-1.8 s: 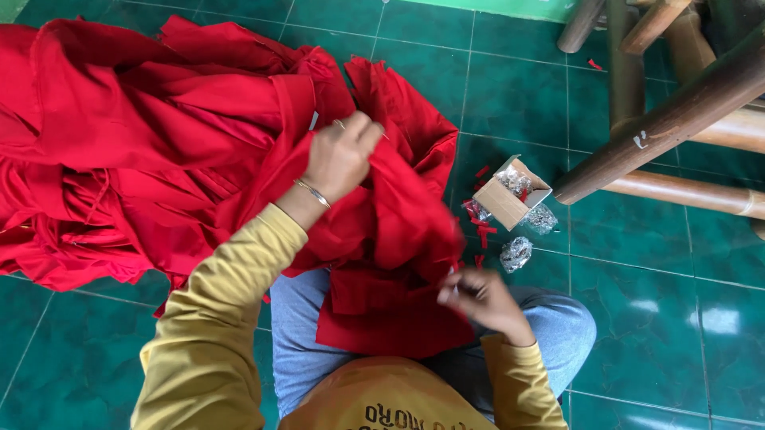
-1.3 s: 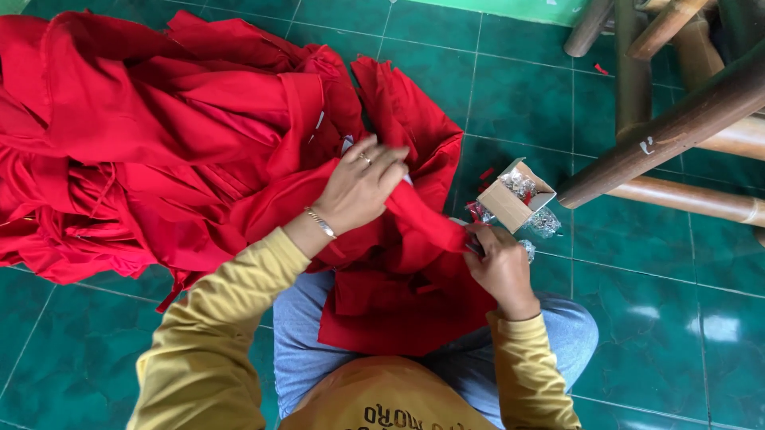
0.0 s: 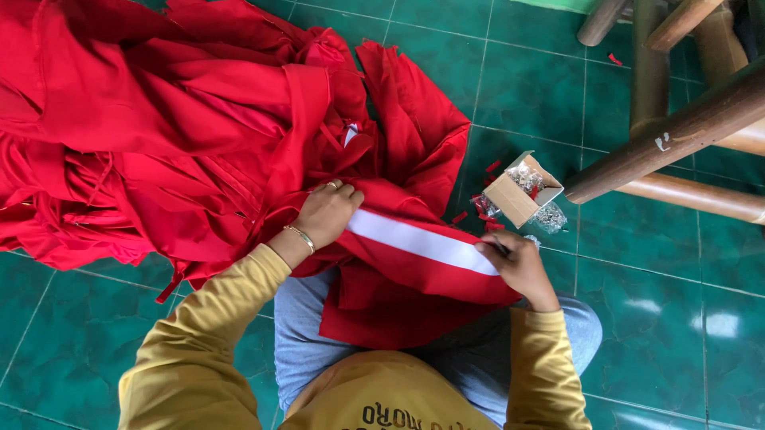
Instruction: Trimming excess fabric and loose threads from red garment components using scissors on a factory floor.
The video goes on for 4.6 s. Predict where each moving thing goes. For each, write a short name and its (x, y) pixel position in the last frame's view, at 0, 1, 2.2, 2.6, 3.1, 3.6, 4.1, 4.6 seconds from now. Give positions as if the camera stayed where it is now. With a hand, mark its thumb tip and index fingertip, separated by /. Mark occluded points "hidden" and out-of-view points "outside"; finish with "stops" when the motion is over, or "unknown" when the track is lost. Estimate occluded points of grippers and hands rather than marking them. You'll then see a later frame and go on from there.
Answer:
red garment with white-lined waistband: (406, 263) (410, 267) (414, 255) (413, 256) (424, 258) stops
small black thread snips: (502, 248) (518, 240) (500, 244) (441, 253) (496, 225) (496, 235) (524, 229) (519, 237)
left hand: (349, 205)/(354, 203) (377, 254)/(367, 248) (398, 191)/(397, 206) (428, 193)/(434, 200) (441, 234)/(449, 221) (442, 214)/(420, 227) (454, 248)/(423, 251) (448, 233)/(455, 223)
right hand: (475, 245)/(475, 243) (487, 231)/(489, 232) (470, 241)/(495, 222) (438, 242)/(434, 222) (473, 207)/(479, 236) (462, 245)/(477, 214) (492, 216)/(495, 231) (483, 233)/(491, 242)

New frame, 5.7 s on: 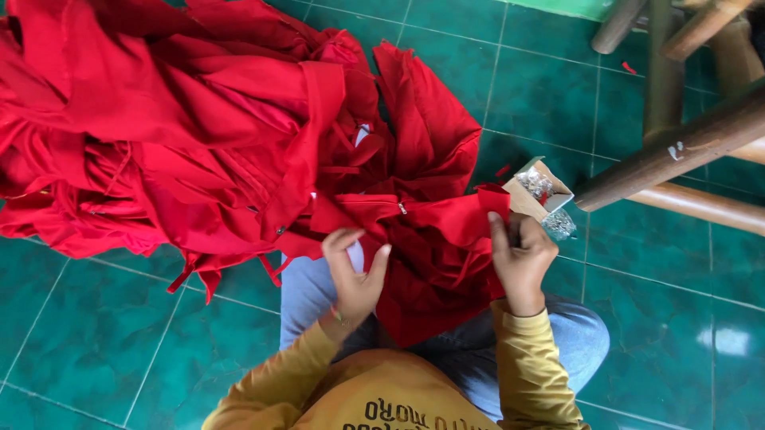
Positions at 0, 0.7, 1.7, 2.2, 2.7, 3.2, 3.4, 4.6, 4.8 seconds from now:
red garment with white-lined waistband: (424, 245) (370, 257) (387, 269) (392, 281) (395, 267) (379, 267) (377, 267) (375, 277) (375, 278)
small black thread snips: (515, 233) (493, 270) (525, 315) (516, 289) (483, 272) (390, 312) (382, 315) (413, 261) (403, 257)
left hand: (386, 247)/(360, 232) (235, 154)/(245, 153) (330, 153)/(329, 117) (448, 264)/(451, 261) (388, 186)/(401, 183) (372, 242)/(366, 233) (377, 242)/(377, 234) (382, 260)/(381, 251) (376, 259)/(366, 236)
right hand: (494, 217)/(506, 228) (472, 271)/(483, 257) (499, 343)/(487, 297) (481, 304)/(487, 271) (458, 268)/(465, 267) (384, 303)/(374, 265) (392, 292)/(372, 267) (389, 260)/(393, 257) (383, 259)/(387, 262)

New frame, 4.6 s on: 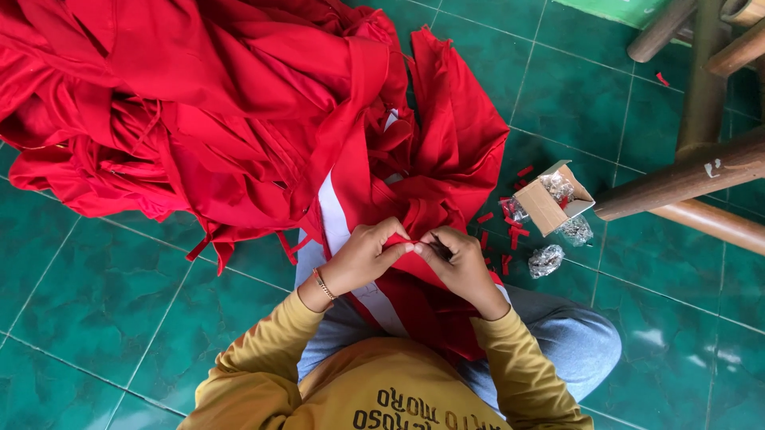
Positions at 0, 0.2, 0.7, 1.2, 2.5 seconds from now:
red garment with white-lined waistband: (400, 263) (398, 263) (414, 259) (421, 257) (436, 248)
small black thread snips: (440, 250) (427, 245) (444, 240) (457, 240) hidden
left hand: (410, 246)/(409, 237) (402, 245)/(394, 220) (416, 219)/(415, 218) (441, 221)/(436, 212) (440, 208)/(439, 209)
right hand: (415, 247)/(420, 244) (407, 246)/(411, 249) (422, 232)/(427, 234) (437, 231)/(446, 231) (496, 248)/(503, 236)

